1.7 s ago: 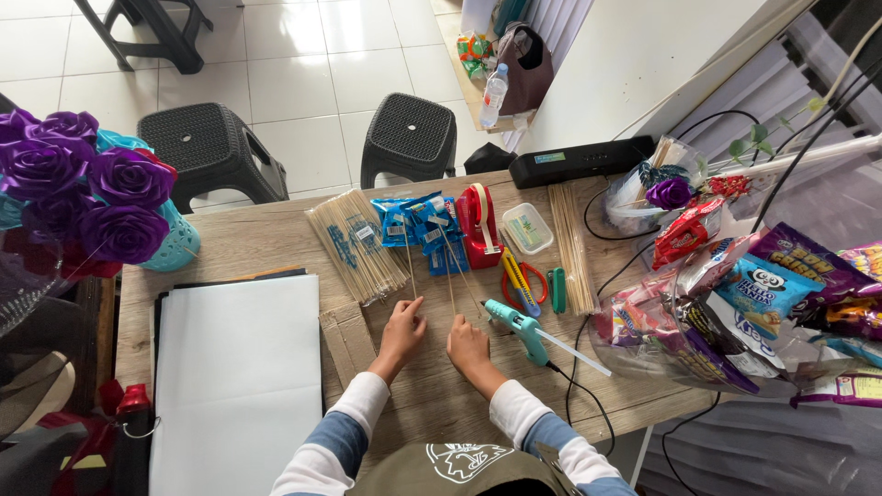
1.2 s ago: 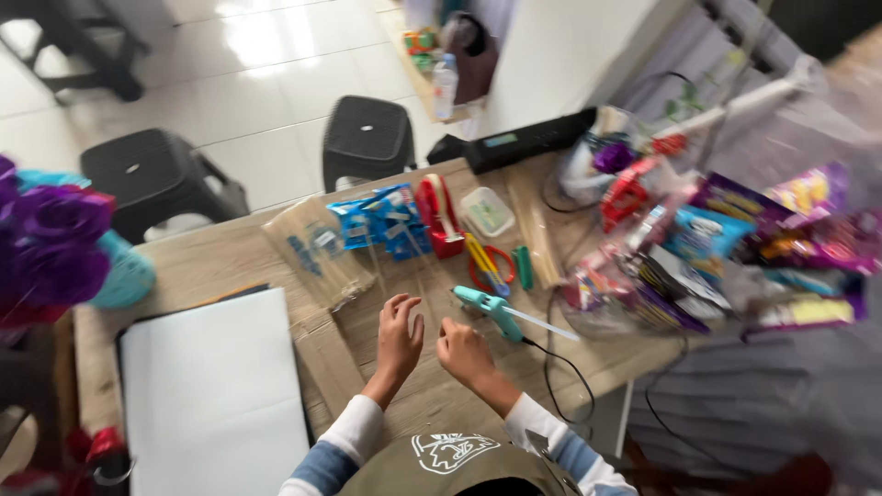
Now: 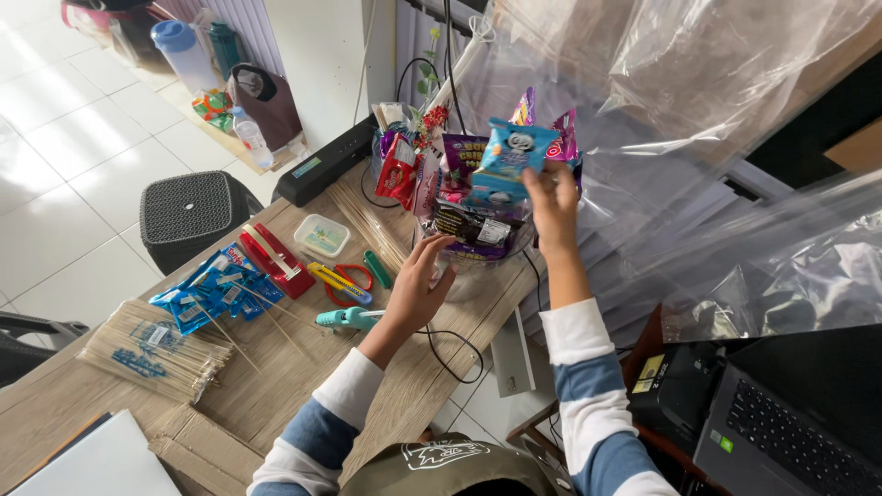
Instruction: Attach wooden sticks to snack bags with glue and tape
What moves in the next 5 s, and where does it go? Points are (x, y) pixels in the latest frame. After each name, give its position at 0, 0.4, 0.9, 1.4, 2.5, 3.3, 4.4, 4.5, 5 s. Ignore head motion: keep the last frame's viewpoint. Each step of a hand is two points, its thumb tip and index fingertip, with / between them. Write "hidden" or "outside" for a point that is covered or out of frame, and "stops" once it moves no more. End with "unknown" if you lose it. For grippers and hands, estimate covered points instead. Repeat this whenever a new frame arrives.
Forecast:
blue Hello Panda snack bag: (514, 150) (462, 169) (321, 396) (324, 409) (303, 374) (271, 352) (266, 366) stops
blue Hello Panda snack bag: (496, 197) (456, 267) (289, 458) (273, 461) (298, 411) (279, 399) (251, 447) stops
orange-handled scissors: (345, 282) (345, 282) (345, 282) (345, 282) (345, 282) (331, 257) (334, 408) (330, 410) (327, 413)
left hand: (455, 268)/(455, 240) (411, 272)/(401, 226) (292, 424)/(301, 407) (262, 424)/(268, 422) (279, 392)/(280, 394) (271, 389)/(256, 378) (246, 432)/(227, 393) stops
right hand: (520, 168)/(533, 163) (476, 197)/(498, 188) (283, 419)/(258, 397) (269, 421)/(268, 419) (331, 261)/(332, 260) (332, 263)/(340, 258) (335, 427)/(333, 422) (330, 430)/(327, 424) (323, 432)/(320, 427)

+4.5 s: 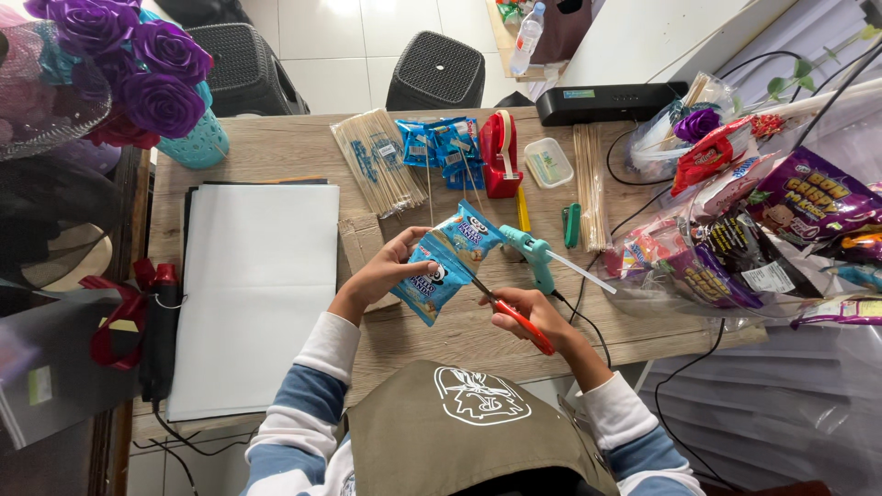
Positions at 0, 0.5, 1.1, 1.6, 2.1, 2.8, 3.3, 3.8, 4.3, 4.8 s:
blue Hello Panda snack bag: (469, 231) (467, 236) (470, 241) (480, 251) (481, 261) (476, 270) (466, 288) stops
blue Hello Panda snack bag: (430, 280) (428, 282) (429, 285) (436, 294) (436, 302) (436, 311) (442, 247) (439, 242) (450, 234) (456, 261)
orange-handled scissors: (498, 302) (493, 302) (491, 306) (487, 309) (486, 313) (489, 319) (569, 201) (542, 184) stops
left hand: (439, 270)/(440, 231) (437, 269)/(439, 232) (439, 273)/(444, 235) (448, 282)/(454, 245) (451, 289)/(456, 254) (451, 303)/(454, 259) (433, 229)/(433, 233) (450, 256)/(442, 237) (470, 249)/(445, 230) (458, 282)/(446, 244)
right hand: (490, 317)/(487, 311) (485, 314)/(479, 308) (486, 316)/(477, 312) (476, 313)/(471, 309) (470, 314)/(478, 305) (472, 320)/(481, 316) (561, 206)/(565, 205) (535, 190)/(552, 180) (493, 179)/(510, 195) (460, 254)/(455, 249)

